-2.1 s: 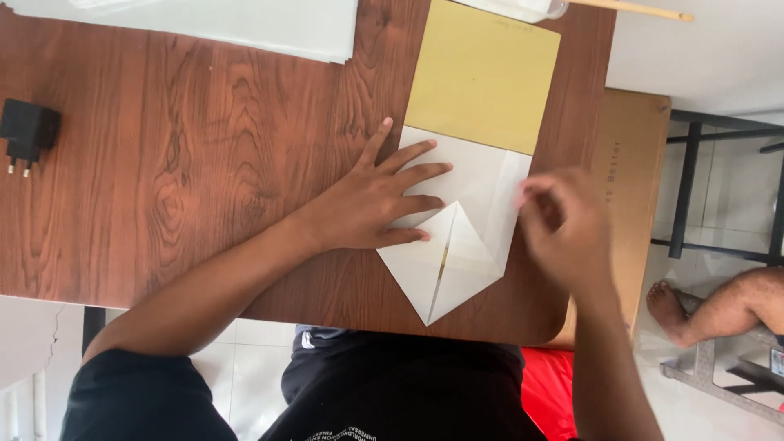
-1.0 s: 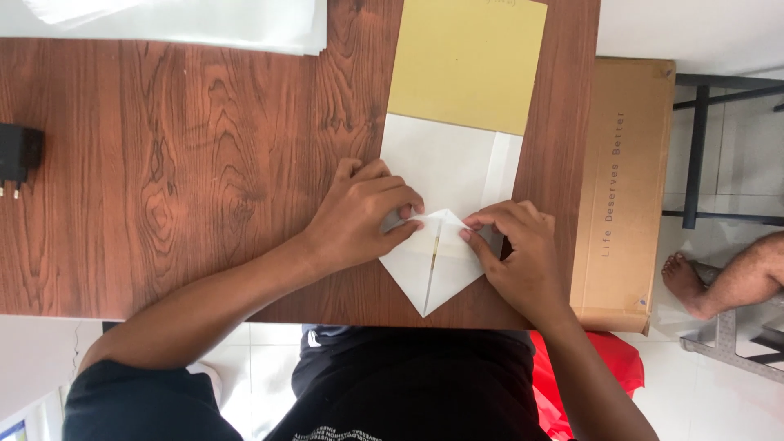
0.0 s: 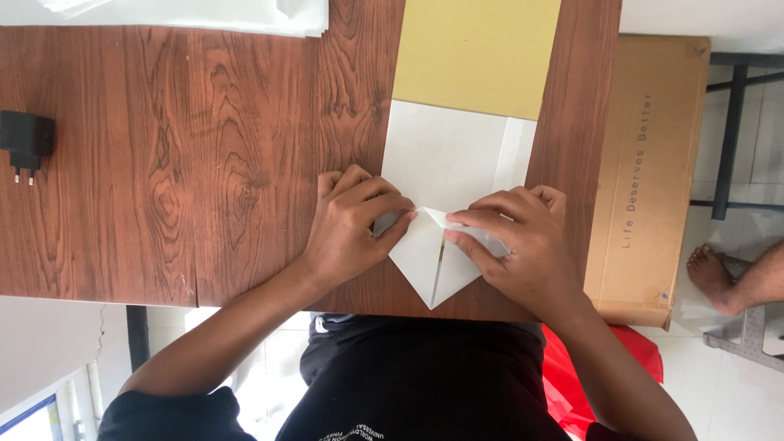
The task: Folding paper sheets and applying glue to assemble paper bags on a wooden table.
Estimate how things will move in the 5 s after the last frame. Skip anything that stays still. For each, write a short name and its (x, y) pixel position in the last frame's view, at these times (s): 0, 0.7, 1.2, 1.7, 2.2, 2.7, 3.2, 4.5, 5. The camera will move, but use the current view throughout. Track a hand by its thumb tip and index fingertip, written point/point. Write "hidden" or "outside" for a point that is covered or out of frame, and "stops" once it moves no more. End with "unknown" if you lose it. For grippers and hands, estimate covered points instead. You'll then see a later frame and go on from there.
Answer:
left hand: (407, 214)/(409, 210) (407, 233)/(408, 231) (424, 256)/(419, 228) (423, 261)/(425, 243) (452, 286)/(445, 246) (464, 293)/(444, 247) (469, 290)/(449, 240) (466, 281)/(450, 247) (456, 285)/(442, 247)
right hand: (455, 226)/(452, 221) (459, 213)/(452, 219) (462, 184)/(458, 184) (461, 182)/(456, 182) (457, 185)/(459, 199) (455, 177)/(455, 182) (455, 174)/(455, 185) (445, 206)/(446, 207) (447, 232)/(441, 244)

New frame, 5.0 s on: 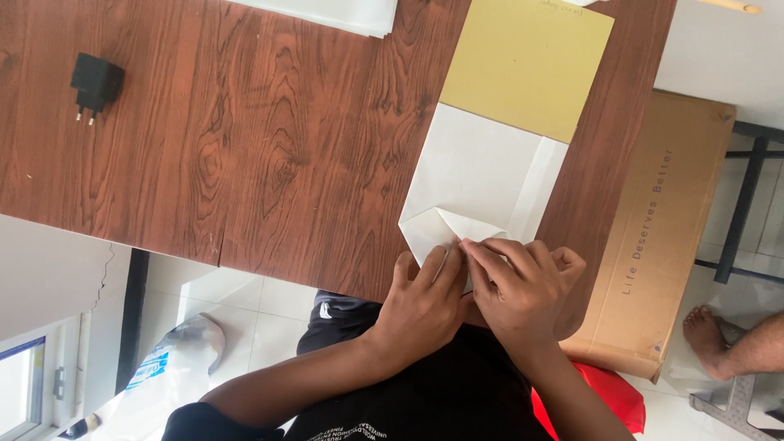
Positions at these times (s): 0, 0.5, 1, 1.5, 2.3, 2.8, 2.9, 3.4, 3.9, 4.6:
white paper bag: (479, 200) (480, 202) (479, 200) (479, 196) (484, 209) (482, 211) (484, 210) (485, 207) (482, 209) (484, 215)
left hand: (472, 285)/(465, 247) (450, 293)/(461, 272) (443, 290)/(434, 292) (436, 287)/(428, 292) (442, 277)/(453, 265) (444, 262)/(458, 241) (447, 267)/(459, 245) (445, 279)/(461, 245) (441, 264)/(449, 235) (449, 261)/(468, 234)
right hand: (473, 233)/(467, 243) (470, 242)/(464, 246) (469, 246)/(460, 244) (463, 245)/(461, 246) (493, 275)/(498, 243) (480, 278)/(487, 240) (474, 286)/(474, 251) (465, 304)/(471, 251) (483, 294)/(493, 244) (695, 73)/(672, 55)

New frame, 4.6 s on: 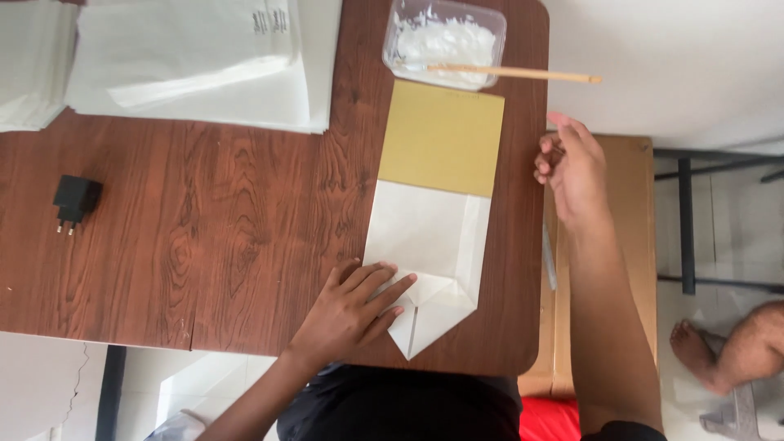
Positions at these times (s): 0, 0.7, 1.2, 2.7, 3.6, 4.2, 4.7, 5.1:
white paper bag: (424, 260) (427, 250) (428, 247) (413, 277) (419, 264) (424, 260) stops
wooden glue brush: (508, 72) (588, 40) (581, 35) outside outside (514, 439) stops
left hand: (401, 305)/(412, 279) (390, 276)/(369, 287) (377, 270)/(377, 270) (381, 360)/(383, 332) (388, 359)/(385, 327) (390, 356)/(388, 324) (391, 353)/(386, 314) (393, 350)/(387, 313)
right hand: (563, 127)/(548, 115) (590, 30)/(590, 40) (584, 19)/(583, 31) outside outside outside outside outside

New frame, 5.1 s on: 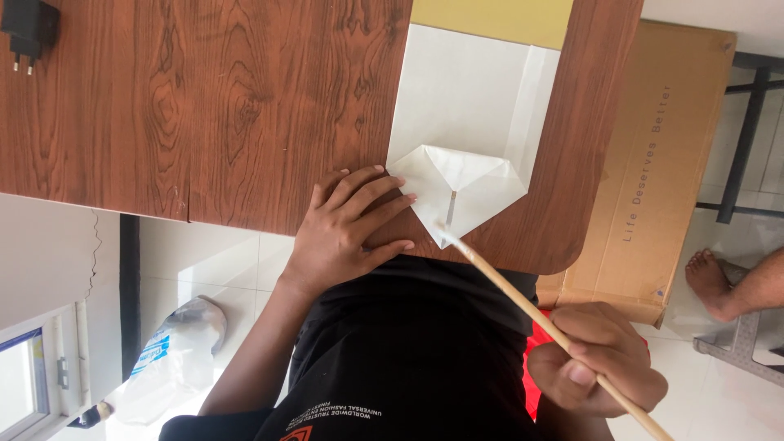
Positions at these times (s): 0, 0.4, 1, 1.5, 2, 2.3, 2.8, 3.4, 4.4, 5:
wooden glue brush: (556, 333) (549, 330) (550, 339) (562, 341) (630, 296) (594, 341) (610, 346) (621, 335) (623, 297) (619, 330)
left hand: (415, 239)/(411, 197) (413, 239)/(410, 197) (427, 187)/(467, 188) (428, 181)/(474, 192) (434, 176)/(474, 193) stops
right hand: (588, 360)/(586, 348) (573, 350)/(570, 343) (589, 372)/(583, 368) (605, 377)/(607, 374) (670, 298)/(630, 320) (627, 356)/(635, 365) (625, 340)/(620, 358) (659, 346)/(641, 354) (652, 296)/(600, 333) (675, 360)/(657, 352)

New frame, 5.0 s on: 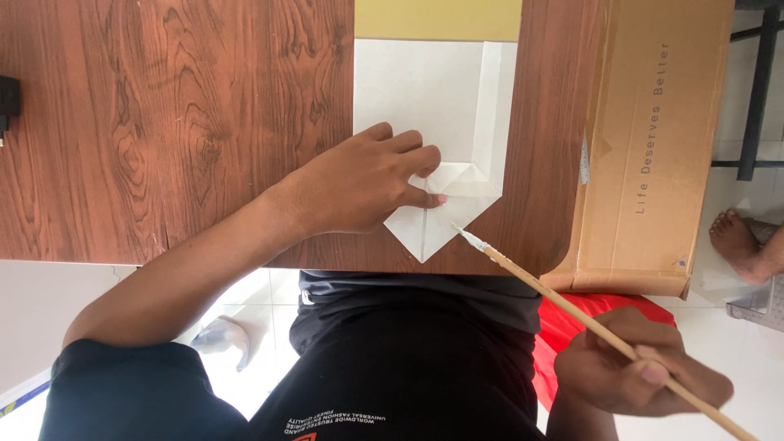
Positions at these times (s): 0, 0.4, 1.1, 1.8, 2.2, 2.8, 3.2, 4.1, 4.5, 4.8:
white paper bag: (431, 138) (431, 141) (429, 145) (406, 145) (413, 147) (426, 136) stops
wooden glue brush: (604, 333) (586, 339) (701, 6) outside outside hidden hidden hidden hidden hidden
left hand: (401, 183)/(444, 200) (401, 189)/(442, 200) (409, 220)/(420, 190) (392, 205)/(408, 184) (393, 200)/(411, 179) (397, 198)/(404, 190) (397, 198)/(405, 190) (382, 208)/(401, 192) (391, 231)/(405, 191) (397, 225)/(407, 192)
right hand: (664, 363)/(650, 351) (651, 385)/(621, 360) outside/(777, 21) outside outside (431, 286)/(440, 283) (419, 266)/(428, 265) (428, 256)/(437, 256) (429, 266)/(437, 256) (426, 265)/(433, 264)

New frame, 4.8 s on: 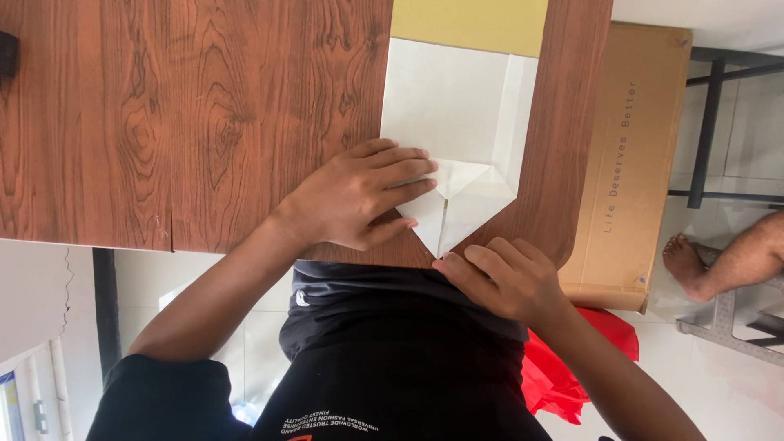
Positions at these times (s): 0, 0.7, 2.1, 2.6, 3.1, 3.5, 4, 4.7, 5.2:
white paper bag: (453, 141) (456, 141) (455, 132) (455, 132) (456, 135) (456, 131) (458, 126) (455, 126) (455, 131)
left hand: (418, 219)/(430, 188) (403, 223)/(436, 199) (414, 195)/(434, 192) (417, 198)/(430, 192) (423, 202)/(433, 192) (423, 203)/(431, 192) (414, 191)/(428, 191) (430, 196)/(427, 185) (425, 216)/(437, 188)
right hand: (447, 259)/(452, 259) (445, 266)/(452, 258) (445, 248)/(442, 248) (446, 249)/(435, 240) (449, 250)/(444, 250) (458, 242)/(450, 240) (459, 183)/(453, 187) (454, 175)/(479, 165) (445, 194)/(488, 143)

